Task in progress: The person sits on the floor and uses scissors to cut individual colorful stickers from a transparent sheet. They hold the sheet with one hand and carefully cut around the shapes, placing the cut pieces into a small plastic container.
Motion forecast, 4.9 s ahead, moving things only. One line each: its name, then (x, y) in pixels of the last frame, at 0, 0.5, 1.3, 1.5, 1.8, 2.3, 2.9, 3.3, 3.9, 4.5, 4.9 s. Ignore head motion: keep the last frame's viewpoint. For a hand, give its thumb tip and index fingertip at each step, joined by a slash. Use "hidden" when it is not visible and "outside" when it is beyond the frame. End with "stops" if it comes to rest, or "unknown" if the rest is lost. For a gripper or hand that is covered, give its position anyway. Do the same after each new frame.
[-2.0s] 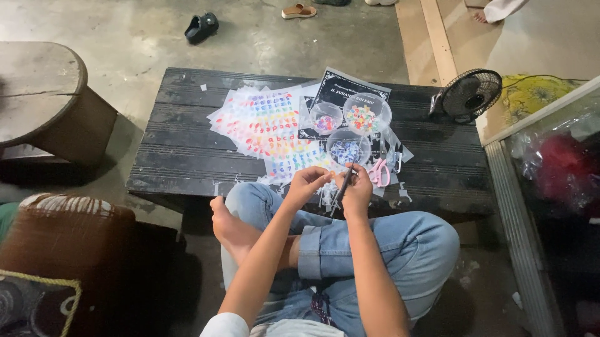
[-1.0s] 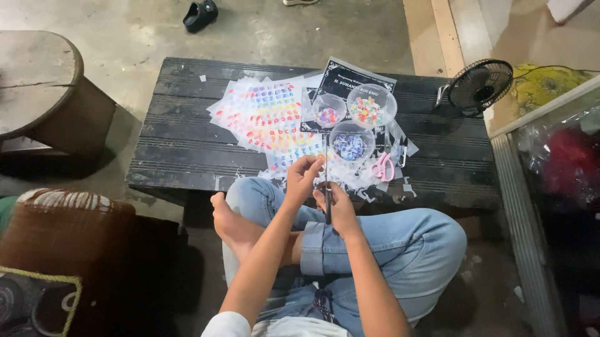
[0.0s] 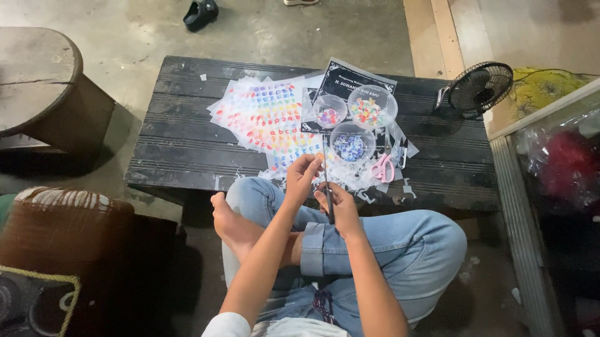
black-handled scissors: (326, 181) (327, 181) (323, 181) (322, 181) (322, 182) (323, 182) (358, 153) (348, 157) (345, 152) (319, 168) (318, 169)
small orange sticker piece: (321, 157) (320, 156) (314, 156) (314, 156) (313, 156) (312, 156) (323, 159) (332, 168) (328, 163) (310, 153) (308, 152)
left hand: (318, 159)/(321, 165) (317, 158)/(321, 164) (311, 156)/(314, 165) (310, 156)/(313, 164) (308, 154)/(311, 163) (307, 154)/(311, 162) (317, 159)/(320, 166) (329, 169)/(331, 174) (324, 164)/(327, 167) (308, 154)/(310, 155) (305, 153)/(309, 155)
right hand: (314, 192)/(318, 190) (314, 192)/(317, 192) (312, 194)/(315, 195) (313, 194)/(315, 196) (313, 195)/(315, 196) (313, 195)/(316, 196) (334, 165)/(349, 152) (336, 170)/(342, 154) (333, 165)/(339, 154) (311, 179)/(315, 178) (311, 183)/(314, 179)

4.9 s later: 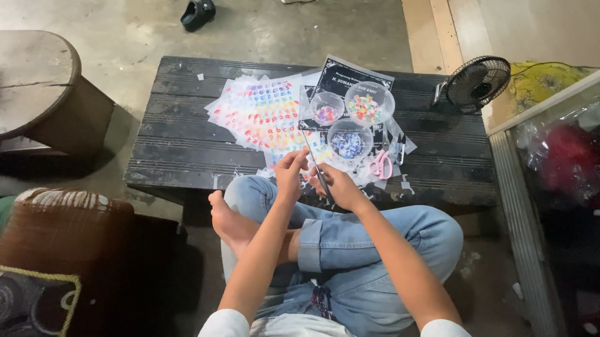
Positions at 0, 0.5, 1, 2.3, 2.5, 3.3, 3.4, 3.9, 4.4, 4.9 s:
black-handled scissors: (316, 168) (315, 169) (315, 168) (323, 162) (338, 159) (351, 151) (349, 151) (320, 168) stops
small orange sticker piece: (307, 151) (304, 152) (303, 152) (307, 151) (318, 157) (331, 165) (329, 164) (308, 152) stops
left hand: (303, 152)/(307, 153) (302, 153)/(305, 152) (301, 152)/(304, 153) (304, 152)/(307, 154) (315, 158)/(316, 159) (326, 167)/(328, 170) (325, 167)/(327, 168) (304, 153)/(307, 155) (305, 152)/(309, 154) (300, 151)/(305, 153)
right hand: (309, 181)/(313, 177) (310, 181)/(314, 176) (311, 182)/(315, 173) (316, 176)/(320, 169) (323, 172)/(330, 158) (334, 167)/(342, 154) (331, 167)/(339, 154) (315, 175)/(313, 178) (311, 179)/(312, 181) (313, 181)/(315, 185)

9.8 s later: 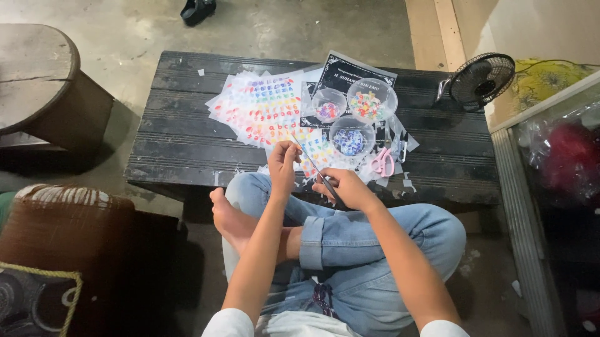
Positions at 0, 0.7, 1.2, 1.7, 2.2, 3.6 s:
black-handled scissors: (317, 170) (318, 171) (319, 170) (346, 153) (352, 157) (318, 166)
small orange sticker piece: (298, 147) (299, 147) (297, 148) (324, 165) (332, 166) (306, 148)
left hand: (292, 145)/(297, 149) (295, 146)/(299, 149) (290, 143)/(294, 148) (322, 161)/(320, 164) (327, 167)/(330, 170) (301, 149)/(306, 150)
right hand: (314, 187)/(319, 186) (314, 187)/(319, 186) (317, 186)/(322, 187) (329, 169)/(338, 155) (336, 165)/(345, 152) (310, 182)/(315, 178)

